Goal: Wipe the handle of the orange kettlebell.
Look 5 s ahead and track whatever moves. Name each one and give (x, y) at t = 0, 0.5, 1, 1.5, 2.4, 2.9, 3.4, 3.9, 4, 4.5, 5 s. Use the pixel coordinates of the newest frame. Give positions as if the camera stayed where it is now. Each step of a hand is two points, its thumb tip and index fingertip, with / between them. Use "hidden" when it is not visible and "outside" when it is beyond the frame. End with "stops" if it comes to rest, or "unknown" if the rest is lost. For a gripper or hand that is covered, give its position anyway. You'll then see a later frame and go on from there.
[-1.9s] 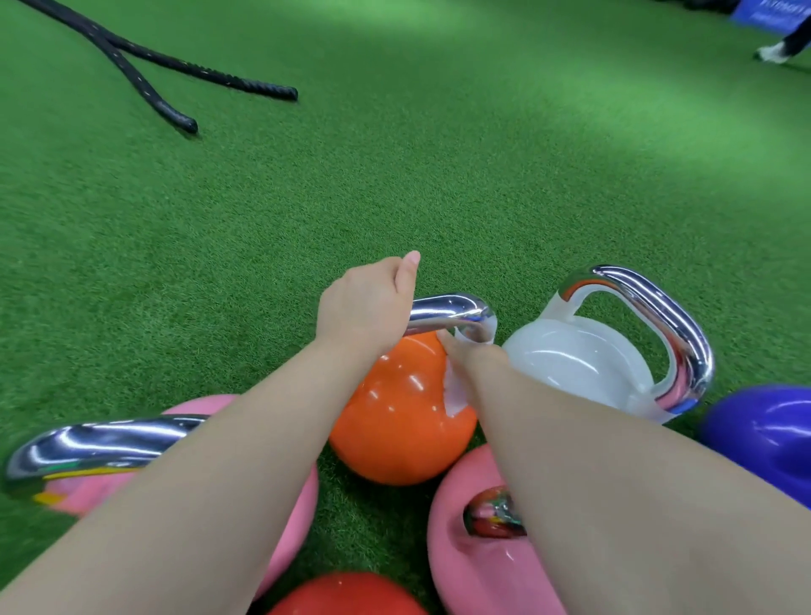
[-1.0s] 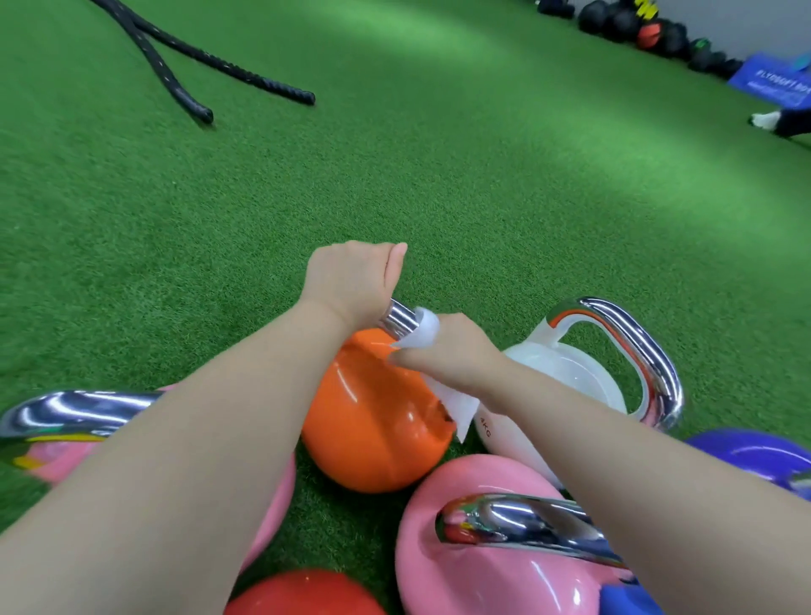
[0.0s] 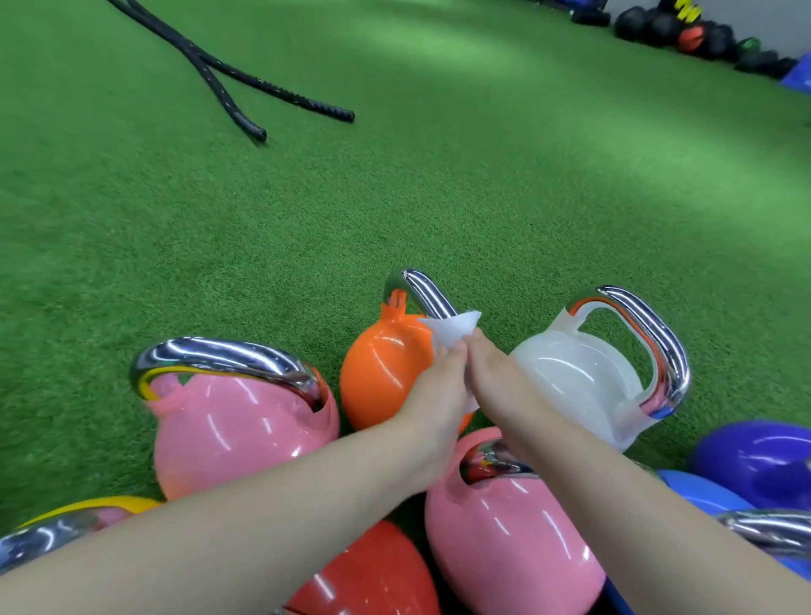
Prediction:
white wet wipe: (452, 332) (466, 353) (469, 370) (463, 383) (464, 380) (459, 391) (456, 402) (467, 411) (466, 412) (469, 394) (466, 407)
left hand: (463, 350)/(488, 361) (455, 296)/(469, 292) (488, 370)/(462, 351) (477, 404)/(454, 373) (481, 384)/(461, 395) (452, 417)/(475, 380) (435, 423)/(461, 403) (461, 430)/(474, 387) (463, 430)/(479, 397) (467, 404)/(466, 399) (463, 417)/(464, 393)
right hand: (466, 337)/(443, 343) (473, 324)/(448, 326) (503, 383)/(465, 386) (478, 393)/(464, 397) (472, 341)/(466, 369) (466, 357)/(455, 365) (470, 346)/(450, 364) (470, 342)/(462, 367) (479, 351)/(455, 373) (490, 349)/(463, 360) (488, 338)/(467, 350)

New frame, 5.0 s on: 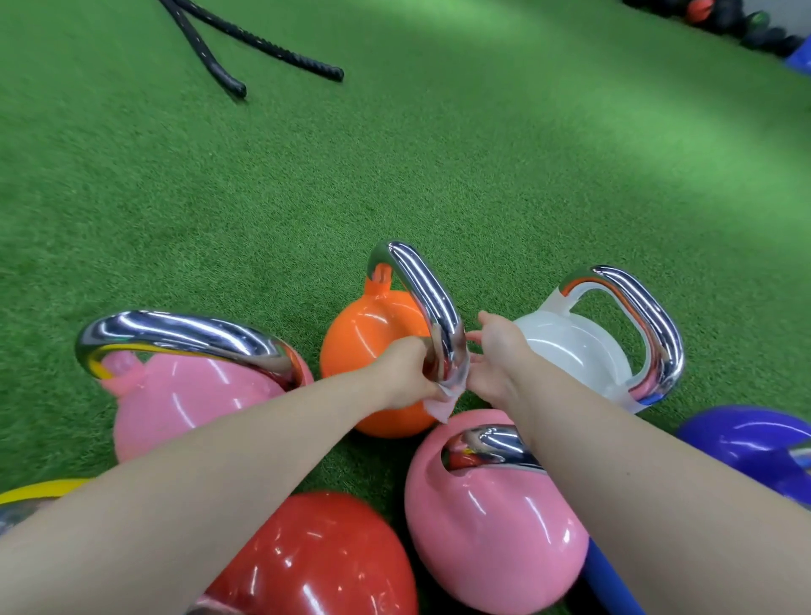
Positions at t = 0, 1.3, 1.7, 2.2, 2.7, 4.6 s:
orange kettlebell with chrome handle: (387, 336) (387, 336) (387, 336) (392, 353) (386, 348) (404, 333)
white wet wipe: (450, 391) (430, 348) (432, 296) (407, 243) (382, 274) hidden
left hand: (446, 400)/(448, 375) (441, 409)/(459, 374) (437, 309)/(453, 319) (391, 256)/(415, 266) (371, 257)/(382, 261) (360, 334)/(384, 331)
right hand: (476, 318)/(453, 330) (480, 310)/(466, 337) (488, 260)/(452, 282) (445, 254)/(418, 271) (454, 267)/(437, 302) (365, 366)/(343, 358)

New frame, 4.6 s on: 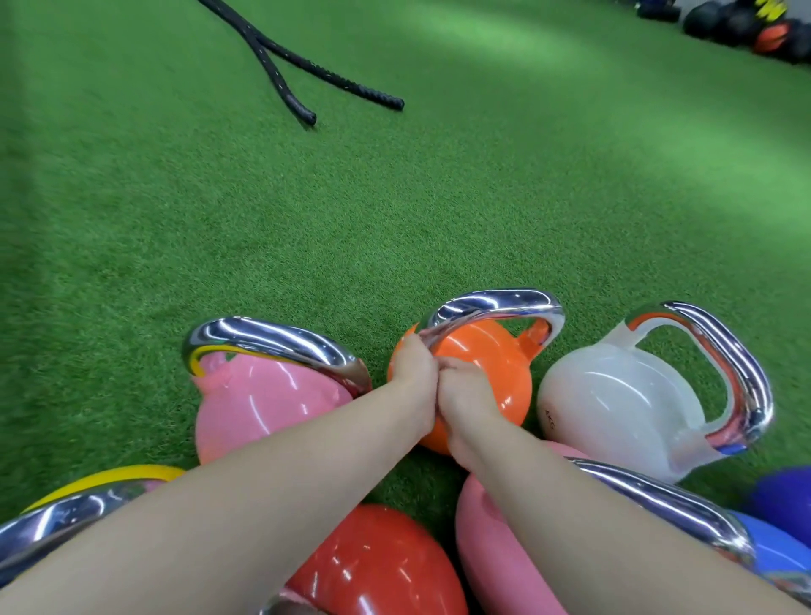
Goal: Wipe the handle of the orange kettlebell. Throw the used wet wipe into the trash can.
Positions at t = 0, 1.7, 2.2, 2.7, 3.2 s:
orange kettlebell with chrome handle: (471, 355) (480, 360) (543, 400) (543, 400) hidden
white wet wipe: hidden (449, 349) (648, 414) outside hidden
right hand: (429, 385)/(411, 375) (441, 370)/(440, 366) unknown

